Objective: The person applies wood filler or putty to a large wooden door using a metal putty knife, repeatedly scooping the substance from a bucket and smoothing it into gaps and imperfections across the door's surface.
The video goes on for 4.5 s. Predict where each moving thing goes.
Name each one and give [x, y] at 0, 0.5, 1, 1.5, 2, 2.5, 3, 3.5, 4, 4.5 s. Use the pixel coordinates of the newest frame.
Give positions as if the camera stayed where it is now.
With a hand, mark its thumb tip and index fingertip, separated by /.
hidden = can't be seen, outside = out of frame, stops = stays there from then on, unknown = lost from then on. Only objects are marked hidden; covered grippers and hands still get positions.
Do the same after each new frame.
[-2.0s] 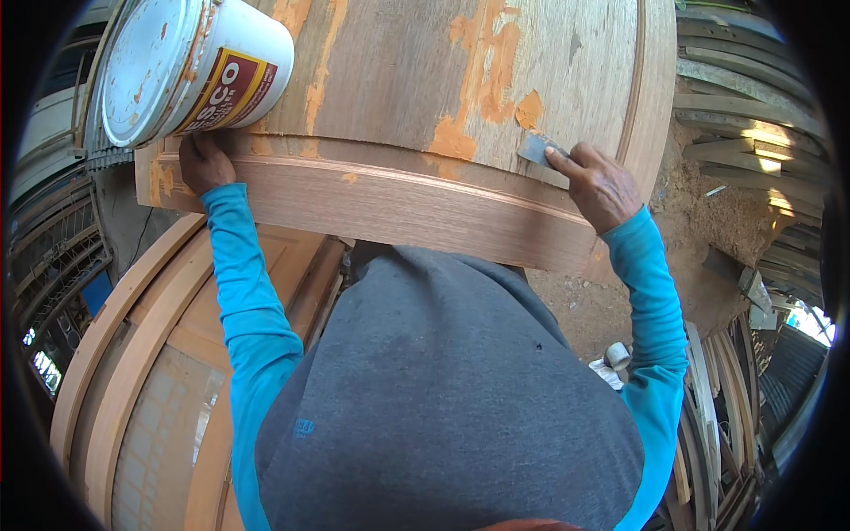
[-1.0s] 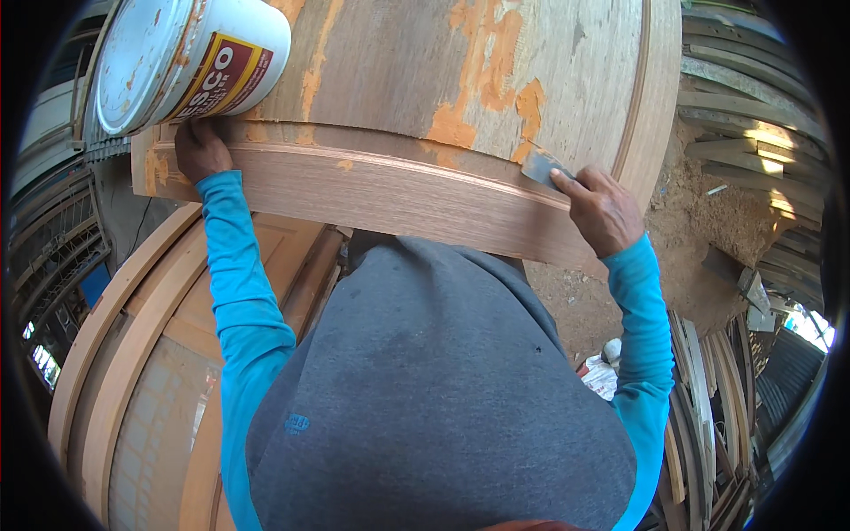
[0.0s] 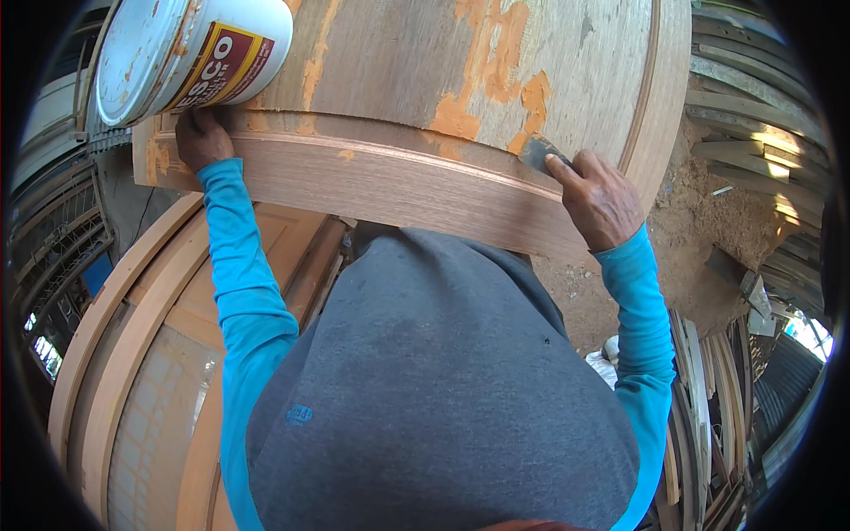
metal putty knife: [545, 157] [533, 168] [558, 116] [541, 139] [554, 90] [536, 130] [545, 132] [547, 169] [547, 172] [593, 191]
left hand: [198, 105]/[193, 104] [200, 105]/[193, 103] [200, 106]/[193, 104] [203, 106]/[196, 104] [206, 104]/[198, 100] [208, 103]/[200, 100] [207, 104]/[199, 101] [208, 103]/[199, 102] [209, 104]/[199, 100] [215, 99]/[204, 94]
right hand: [573, 184]/[553, 158] [562, 194]/[538, 166] [582, 142]/[568, 121] [557, 172]/[548, 145] [562, 118]/[563, 102] [547, 164]/[545, 139] [553, 165]/[551, 139] [567, 200]/[557, 174] [567, 202]/[555, 175] [598, 242]/[601, 203]

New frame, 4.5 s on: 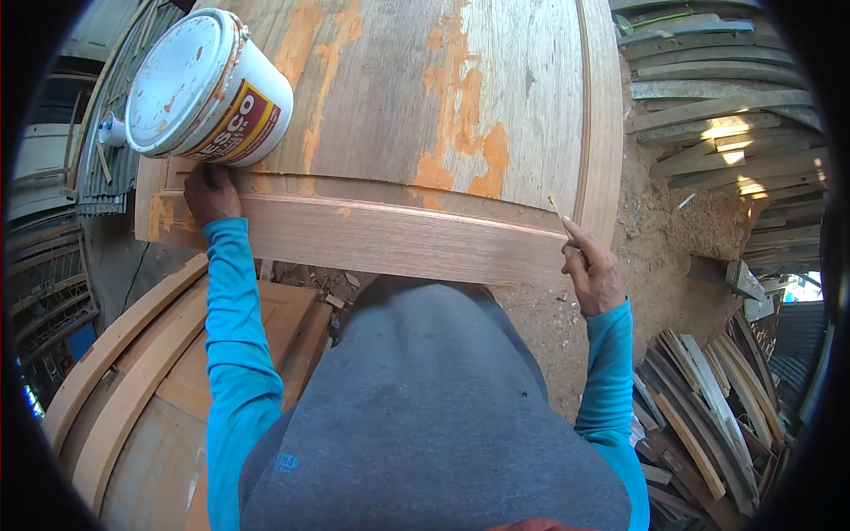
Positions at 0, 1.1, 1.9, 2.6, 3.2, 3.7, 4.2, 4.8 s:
metal putty knife: [559, 214] [538, 186] [536, 185] [540, 183] [561, 181] [579, 195] [550, 288] [535, 312]
left hand: [218, 163]/[207, 159] [222, 163]/[214, 164] [214, 166]/[206, 167] [219, 165]/[210, 167] [218, 167]/[213, 168] [191, 176]/[190, 168] [99, 109]/[123, 92] [113, 108]/[117, 88]
right hand: [574, 256]/[568, 222] [563, 209]/[547, 188] [559, 206]/[541, 183] [561, 201]/[545, 179] [576, 204]/[566, 182] [587, 215]/[575, 206] [538, 303]/[561, 281] [522, 339]/[537, 318]

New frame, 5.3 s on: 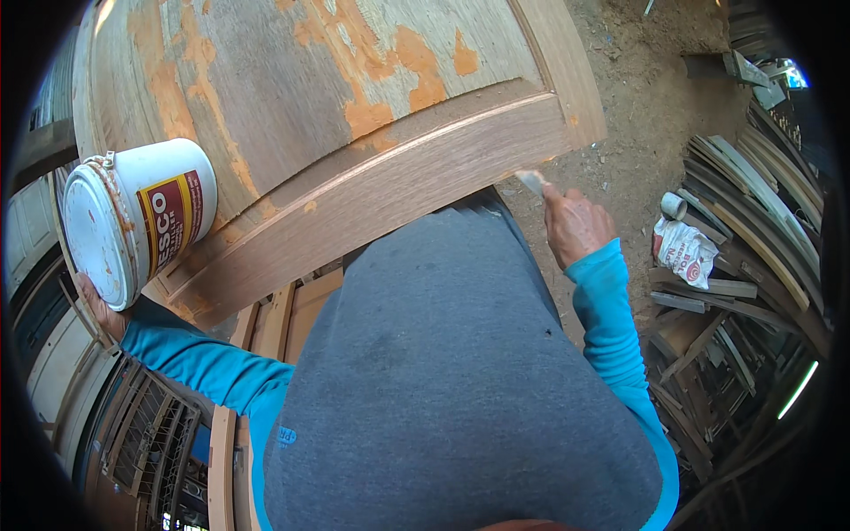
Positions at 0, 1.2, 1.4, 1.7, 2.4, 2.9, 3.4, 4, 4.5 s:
metal putty knife: [537, 185] [509, 89] [499, 82] [498, 96] [456, 77] [389, 59] [123, 198] [129, 179] [135, 161]
round white bucket lid: [96, 236] [96, 236] [96, 236] [96, 236] [102, 211] [84, 246] [136, 324] [226, 279] [146, 297]
left hand: [86, 285]/[83, 267] [86, 290]/[90, 267] [85, 290]/[89, 266] [88, 292]/[91, 269] [95, 234]/[95, 228] [88, 247]/[86, 243] [156, 323]/[153, 312] [225, 300]/[224, 292] [154, 315]/[153, 303]
right hand: [551, 206]/[551, 191] [524, 114]/[516, 86] [518, 110]/[511, 86] [512, 115]/[503, 92] [488, 109]/[472, 77] [428, 88]/[406, 54] [138, 160]/[132, 162] [226, 119]/[229, 113] [143, 133]/[163, 128]

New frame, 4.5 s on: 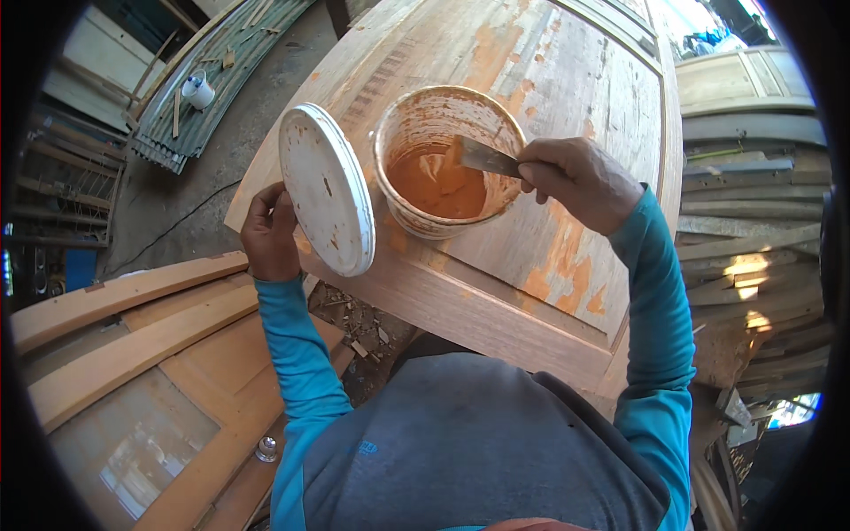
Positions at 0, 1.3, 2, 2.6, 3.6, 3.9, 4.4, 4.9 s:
metal putty knife: [489, 159] [604, 319] [605, 328] [598, 319] [608, 317] [598, 319] [612, 332] [649, 327]
round white bucket lid: [325, 190] [380, 128] [369, 135] [369, 135] hidden hidden hidden hidden
left hand: [282, 196]/[285, 188] [296, 171]/[298, 165] [401, 242]/[388, 240] [407, 242]/[398, 237] [424, 240]/[411, 232] [422, 240]/[402, 230] [404, 239]/[378, 230] [379, 245]/[361, 240]
right hand: [528, 171]/[523, 179] [613, 340]/[609, 319] [616, 336]/[610, 326] [607, 334]/[602, 319] [614, 334]/[611, 317] [611, 336]/[603, 322] [626, 346]/[617, 331] [657, 342]/[653, 322]

